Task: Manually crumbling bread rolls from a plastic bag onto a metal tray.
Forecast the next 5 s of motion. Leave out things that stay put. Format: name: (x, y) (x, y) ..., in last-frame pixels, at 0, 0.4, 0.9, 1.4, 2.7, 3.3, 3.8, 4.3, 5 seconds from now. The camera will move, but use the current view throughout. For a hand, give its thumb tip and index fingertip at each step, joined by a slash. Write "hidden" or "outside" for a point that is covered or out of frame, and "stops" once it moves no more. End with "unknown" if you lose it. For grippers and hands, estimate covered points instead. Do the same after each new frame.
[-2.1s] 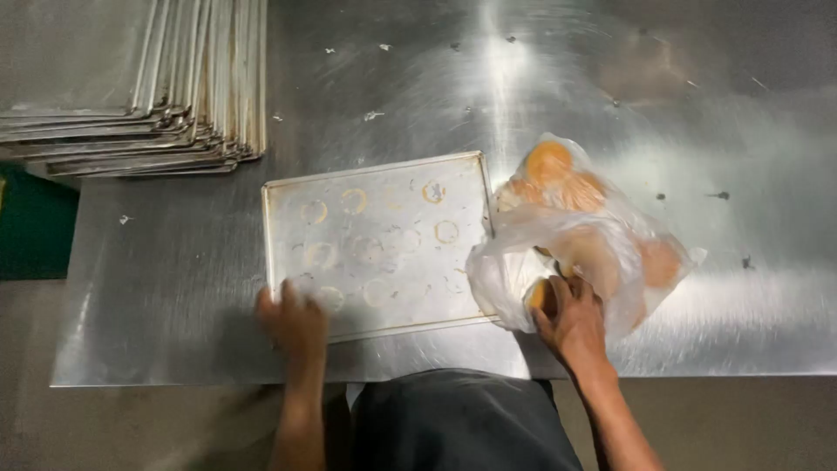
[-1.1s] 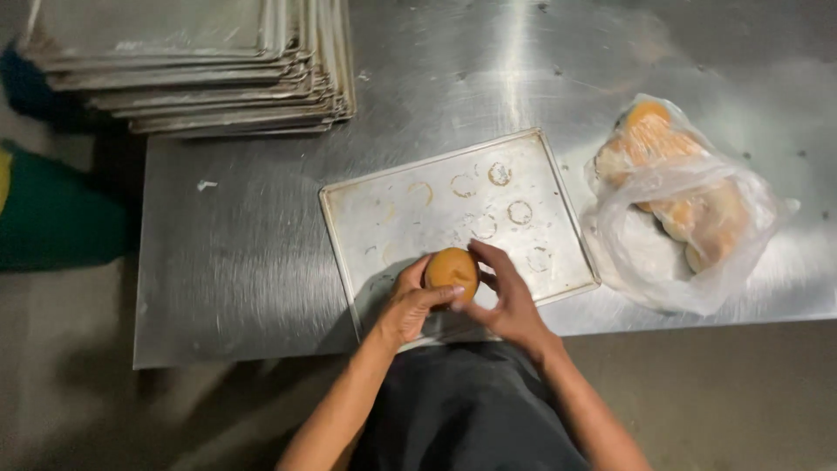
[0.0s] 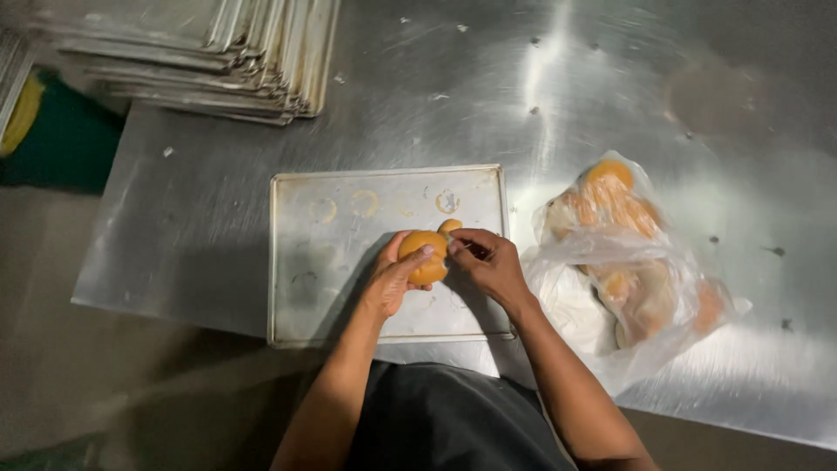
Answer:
golden bread roll: (422, 256) (431, 260) (431, 251) (429, 246) (452, 290) (427, 287) (437, 292) (429, 283) (427, 269)
left hand: (426, 249)/(423, 237) (441, 250)/(439, 240) (446, 245)/(444, 237) (438, 255)/(443, 231) (462, 293)/(466, 269) (435, 285)/(426, 265) (446, 298)/(440, 271) (440, 287)/(443, 265) (432, 277)/(436, 256)
right hand: (460, 248)/(457, 232) (458, 235)/(457, 228) (450, 242)/(447, 229) (475, 247)/(482, 230) (496, 274)/(495, 271) (474, 266)/(463, 247) (477, 270)/(470, 257) (482, 263)/(479, 257) (476, 273)/(485, 260)

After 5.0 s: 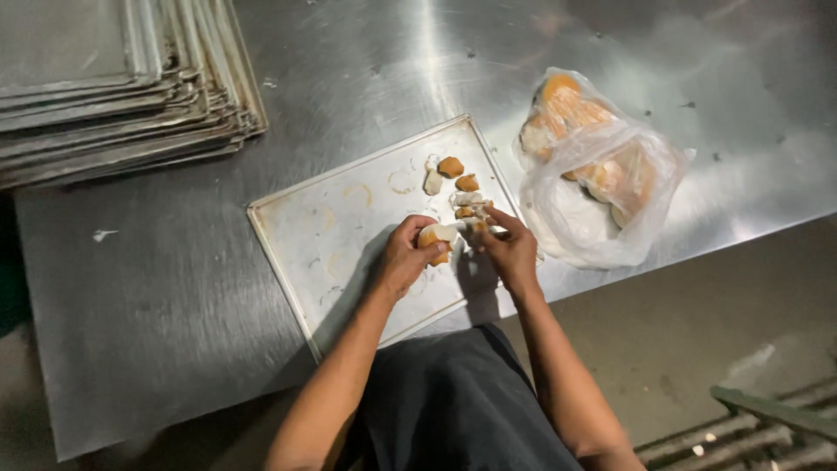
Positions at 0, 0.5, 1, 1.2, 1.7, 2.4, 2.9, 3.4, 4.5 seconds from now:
clear plastic bag of bread rolls: (599, 173) (599, 173) (599, 173) (599, 173) (599, 173) (599, 173) (599, 173) (599, 173) (628, 174)
golden bread roll: (437, 242) (447, 262) (468, 260) (468, 258) (450, 269) (472, 257) (465, 256) hidden hidden
left hand: (445, 247)/(439, 227) (455, 266)/(458, 248) (474, 270)/(469, 249) (473, 267)/(463, 248) (456, 275)/(440, 262) (478, 263)/(465, 248) (461, 258)/(455, 244) (450, 264)/(458, 244) (594, 189)/(598, 149)
right hand: (486, 227)/(487, 213) (481, 247)/(476, 234) (484, 249)/(479, 241) (486, 254)/(475, 244) (481, 239)/(473, 229) (490, 243)/(495, 244) (475, 264)/(478, 253) (521, 251)/(524, 226) (580, 186)/(567, 159)

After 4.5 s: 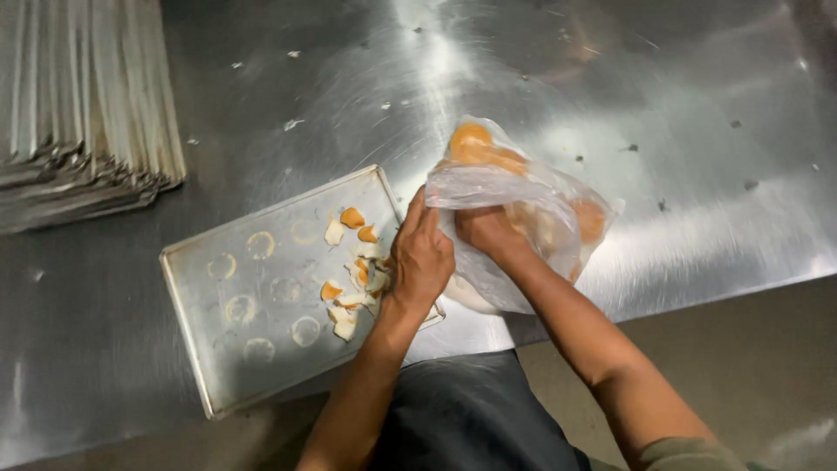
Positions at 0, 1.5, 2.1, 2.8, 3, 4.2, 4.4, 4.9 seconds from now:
golden bread roll: hidden (319, 274) (288, 259) (298, 253) (298, 248) (312, 267) (309, 269) (306, 257)
left hand: (437, 234)/(434, 193) (317, 281)/(318, 260) (296, 257)/(292, 249) (297, 257)/(302, 240) (304, 253)/(307, 238) (328, 273)/(314, 258) (326, 273)/(304, 257) (321, 258)/(305, 245)
right hand: (460, 227)/(441, 199) (360, 284)/(344, 230) (319, 269)/(311, 246) (324, 257)/(322, 245) (327, 253)/(313, 238) (340, 237)/(326, 232) (339, 257)/(309, 243) (348, 233)/(335, 226)

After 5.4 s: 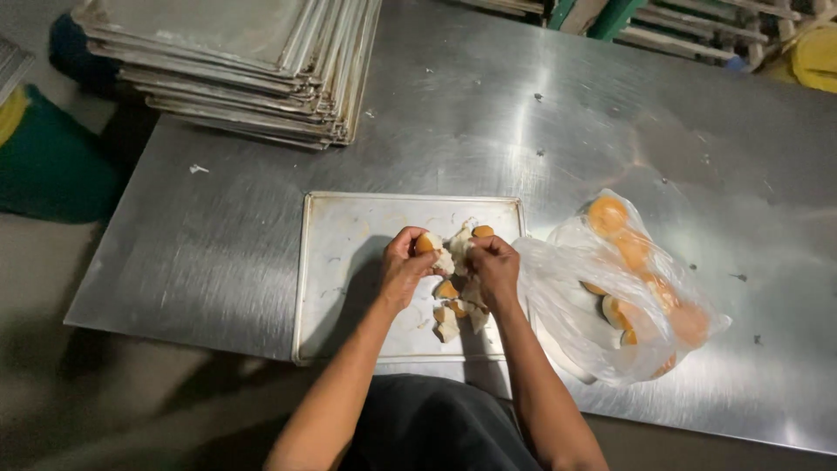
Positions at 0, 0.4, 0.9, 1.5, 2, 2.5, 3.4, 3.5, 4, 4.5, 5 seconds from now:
golden bread roll: (430, 249) (428, 247) (430, 251) (404, 263) (410, 263) hidden hidden hidden hidden hidden hidden
pale round bread roll: hidden hidden hidden hidden hidden (620, 318) (660, 325) (639, 332) (471, 309) (409, 289) (417, 282)
left hand: (438, 254)/(434, 239) (440, 250)/(434, 238) (439, 257)/(435, 246) (409, 270)/(413, 263) (415, 275)/(409, 251) (460, 322)/(408, 275) (605, 365)/(600, 341) (613, 366)/(601, 326) (489, 320)/(478, 288) (418, 299)/(415, 269) (419, 295)/(422, 265)
right hand: (473, 248)/(473, 242) (443, 263)/(440, 254) (432, 271)/(441, 248) (408, 271)/(408, 253) (477, 281)/(476, 261) (614, 329)/(623, 315) (664, 342)/(674, 309) (655, 359)/(675, 319) (492, 310)/(494, 297) (446, 288)/(439, 267) (461, 296)/(464, 276)

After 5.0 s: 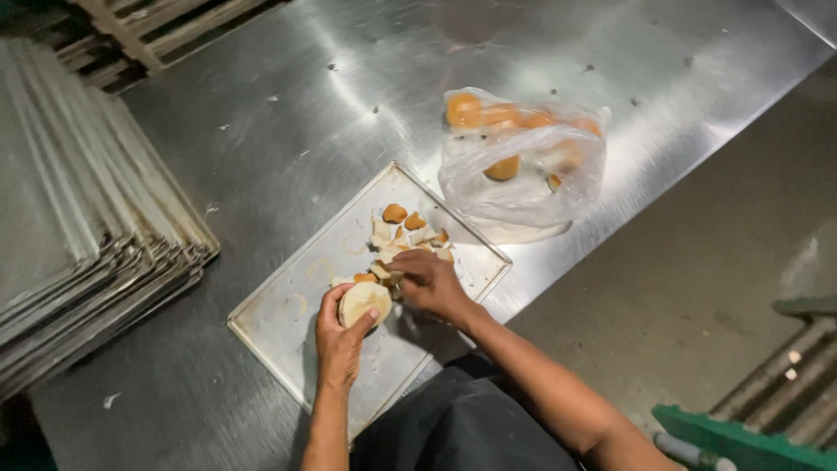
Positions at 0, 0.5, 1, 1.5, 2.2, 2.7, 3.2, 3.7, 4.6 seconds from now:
pale round bread roll: (365, 305) (351, 309) (374, 313) (391, 304) (396, 315) (386, 312) (375, 313) (369, 316) (350, 309)
left hand: (376, 312)/(356, 287) (360, 315)/(343, 289) (391, 315)/(360, 300) (393, 308)/(370, 298) (395, 316)/(373, 307) (391, 312)/(371, 301) (350, 315)/(360, 292) (375, 318)/(368, 289) (353, 316)/(342, 296)
right hand: (407, 280)/(395, 264) (397, 279)/(391, 274) (396, 298)/(391, 289) (412, 295)/(400, 282) (408, 295)/(397, 289) (411, 290)/(390, 276) (405, 276)/(389, 274) (394, 294)/(393, 282) (378, 300)/(362, 282)

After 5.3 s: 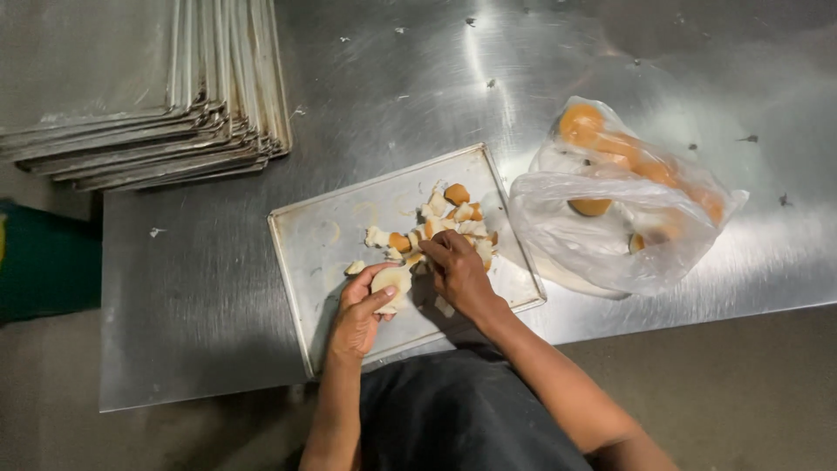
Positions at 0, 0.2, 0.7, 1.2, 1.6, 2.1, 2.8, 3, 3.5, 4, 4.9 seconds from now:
clear plastic bag of bread rolls: (620, 200) (620, 200) (620, 200) (620, 200) (620, 200) (620, 200) (620, 200) (620, 200) (628, 208) (711, 221) (676, 213)
pale round bread roll: (390, 287) (400, 284) (407, 297) (413, 290) (389, 275) (370, 264) (361, 265) (369, 252) hidden hidden hidden
left hand: (395, 290)/(398, 268) (404, 286)/(392, 267) (410, 297)/(395, 281) (416, 294)/(415, 279) (400, 279)/(393, 259) (377, 277)/(379, 252) (368, 274)/(375, 262) (366, 268)/(368, 231) (577, 241)/(584, 235) (670, 199)/(710, 161) (654, 223)/(675, 196)
right hand: (440, 263)/(421, 242) (437, 285)/(416, 252) (435, 293)/(415, 275) (436, 276)/(431, 266) (410, 278)/(396, 260) (386, 279)/(381, 249) (407, 277)/(396, 249) (418, 273)/(406, 241) (629, 246)/(631, 222) (776, 241)/(820, 202) (659, 254)/(646, 246)

